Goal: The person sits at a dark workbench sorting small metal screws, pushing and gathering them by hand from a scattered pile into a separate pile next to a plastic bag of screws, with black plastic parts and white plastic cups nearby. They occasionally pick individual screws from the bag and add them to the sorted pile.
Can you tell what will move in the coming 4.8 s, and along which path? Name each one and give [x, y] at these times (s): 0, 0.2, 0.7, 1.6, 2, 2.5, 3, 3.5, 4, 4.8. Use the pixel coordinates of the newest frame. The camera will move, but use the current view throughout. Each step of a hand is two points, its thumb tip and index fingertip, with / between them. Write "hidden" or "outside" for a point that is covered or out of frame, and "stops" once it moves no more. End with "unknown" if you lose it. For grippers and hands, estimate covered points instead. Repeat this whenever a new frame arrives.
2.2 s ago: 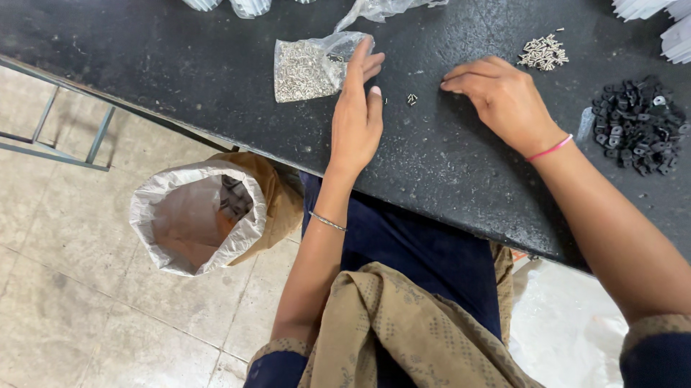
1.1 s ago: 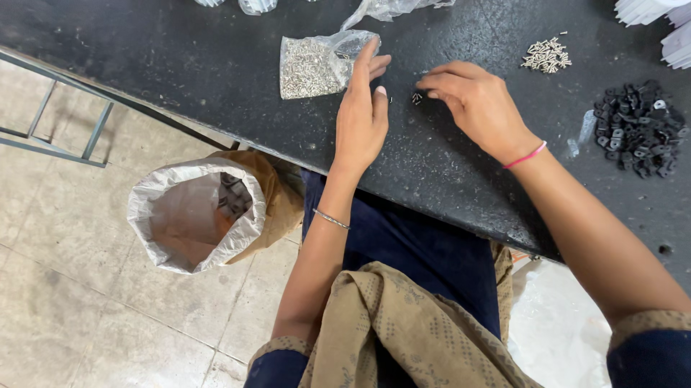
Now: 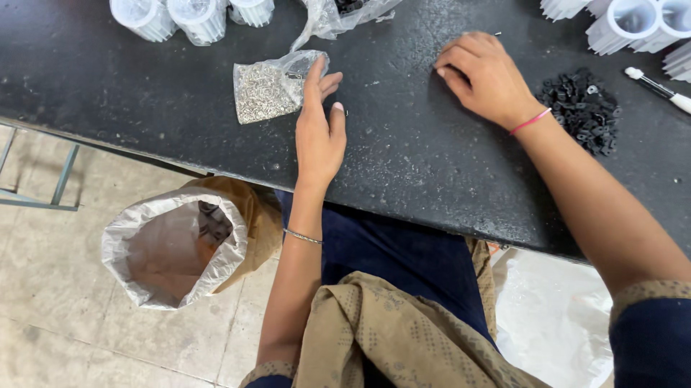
clear plastic bag of screws: [272, 88] [272, 88] [272, 88] [276, 83] [274, 84] [267, 88] [260, 87] [255, 91] [258, 91] [272, 87]
left hand: [335, 107]/[318, 58] [337, 106]/[319, 57] [336, 107]/[320, 59] [260, 110]/[240, 93] [254, 116]/[237, 96] [247, 121]/[206, 99] [247, 119]/[204, 96] [256, 119]/[211, 92] [273, 112]/[224, 87] [340, 104]/[324, 51]
right hand: [444, 75]/[444, 68] [461, 63]/[462, 58] [510, 20]/[510, 8] [360, 117]/[348, 103] [330, 103]/[322, 103] [278, 95]/[271, 85] [274, 87]/[253, 83] [267, 105]/[249, 86] [277, 92]/[271, 83] [385, 86]/[360, 82]

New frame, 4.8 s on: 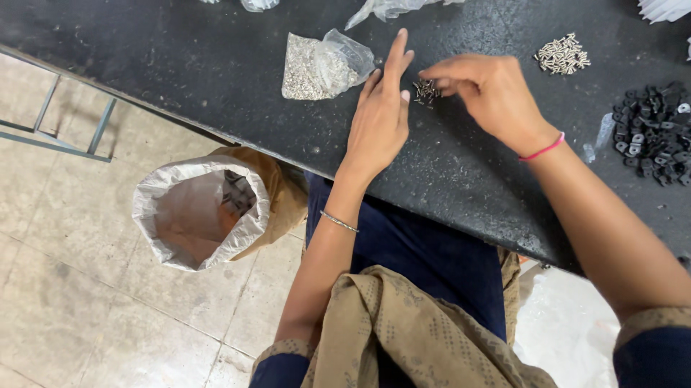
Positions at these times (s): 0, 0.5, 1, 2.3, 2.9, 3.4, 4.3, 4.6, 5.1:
small bunch of silver screws: [425, 92] [443, 82] [435, 85] [435, 85] [435, 85] [435, 85] [435, 85] [435, 85] [433, 93]
left hand: [401, 94]/[399, 33] [418, 103]/[432, 37] [430, 101]/[437, 40] [427, 100]/[430, 39] [427, 101]/[432, 40] [433, 96]/[438, 37] [419, 101]/[428, 43] [420, 97]/[422, 36] [420, 100]/[428, 39]
right hand: [456, 80]/[429, 72] [456, 91]/[453, 68] [475, 60]/[469, 51] [459, 84]/[452, 68] [500, 71]/[495, 67] [516, 57]/[502, 53] [471, 83]/[459, 75] [469, 79]/[463, 70] [462, 92]/[454, 82]

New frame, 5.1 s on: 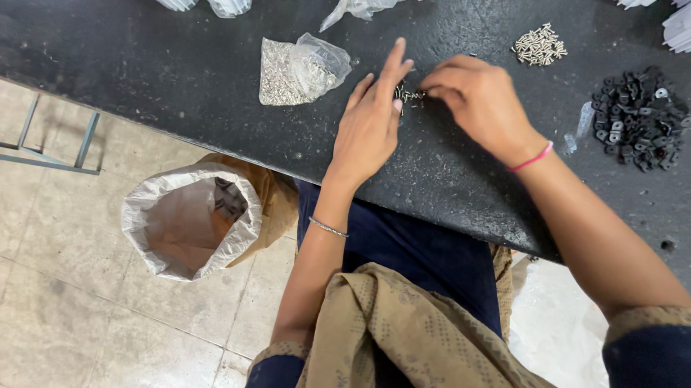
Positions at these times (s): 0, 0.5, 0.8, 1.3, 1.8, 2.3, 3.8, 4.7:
right hand: [436, 92]/[427, 82] [437, 96]/[429, 79] [438, 94]/[428, 86] [444, 85]/[434, 79] [454, 76]/[443, 69] [444, 86]/[438, 72] [434, 99]/[426, 89] [496, 60]/[496, 56]

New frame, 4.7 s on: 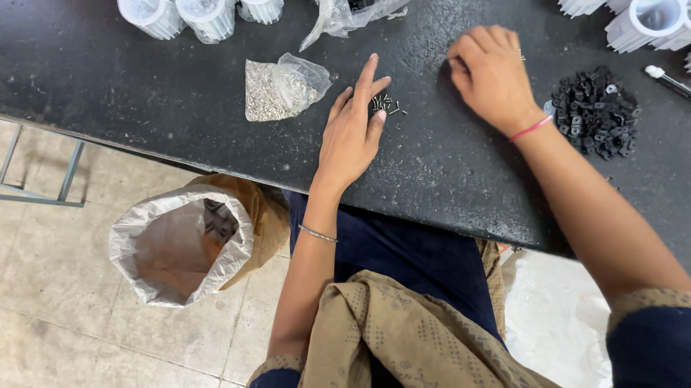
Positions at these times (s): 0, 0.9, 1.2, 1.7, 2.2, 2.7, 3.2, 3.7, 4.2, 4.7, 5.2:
small bunch of silver screws: [385, 105] [385, 105] [385, 105] [385, 105] [385, 105] [385, 105] [385, 105] [385, 105] [385, 105] [370, 110] [353, 116]
left hand: [379, 114]/[370, 56] [382, 115]/[372, 58] [382, 116]/[372, 58] [387, 114]/[377, 56] [400, 111]/[395, 51] [378, 100]/[368, 49] [423, 100]/[413, 81] [366, 101]/[359, 93] [327, 113]/[328, 93] [271, 160]/[280, 142] [276, 160]/[275, 143]
right hand: [459, 66]/[459, 63] [465, 51]/[478, 32] [480, 51]/[480, 46] [464, 41]/outside [475, 11]/outside [475, 33]/[473, 23] [474, 39]/[477, 34] [460, 60]/[464, 55] [358, 136]/[360, 83] [330, 142]/[317, 117] [345, 136]/[320, 131]

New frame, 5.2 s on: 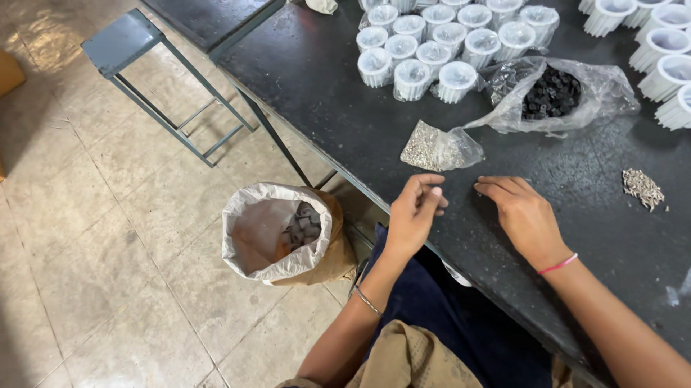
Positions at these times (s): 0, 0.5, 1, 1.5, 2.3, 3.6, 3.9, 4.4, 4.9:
small bunch of silver screws: [493, 191] [477, 189] [486, 182] [486, 182] [486, 182] [486, 182] [486, 182] [493, 190] [494, 188]
left hand: [436, 190]/[440, 179] [406, 163]/[418, 147] [408, 179]/[485, 181] [428, 190]/[498, 187] [417, 191]/[492, 179] [433, 160]/[415, 136] [455, 174]/[431, 129] [458, 166]/[441, 124] [474, 165]/[455, 123]
right hand: [497, 198]/[479, 186] [474, 184]/[468, 176] [453, 224]/[446, 224] [450, 224]/[448, 213] [449, 227]/[449, 217] [517, 170]/[522, 179] [525, 173]/[526, 170] [499, 201]/[494, 171] [519, 208]/[502, 191]

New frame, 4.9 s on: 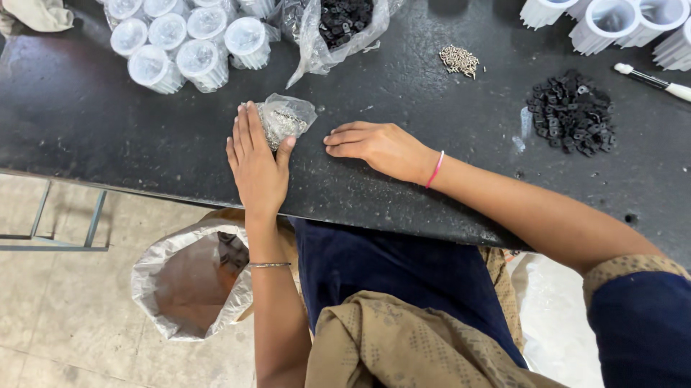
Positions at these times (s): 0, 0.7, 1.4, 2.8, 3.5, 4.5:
clear plastic bag of screws: [280, 120] [266, 126] [256, 136] [272, 124] [256, 131] [270, 118]
small bunch of silver screws: [321, 153] [312, 155] [300, 155] stops
left hand: [296, 136]/[249, 104] [284, 145]/[233, 113] [284, 151]/[221, 115] [292, 142]/[240, 108] [281, 150]/[221, 112] [294, 139]/[239, 102]
right hand: [355, 157]/[331, 150] [327, 156]/[324, 149] [268, 118]/[260, 110] [346, 160]/[344, 149] [273, 108]/[266, 100] [382, 153]/[357, 147]

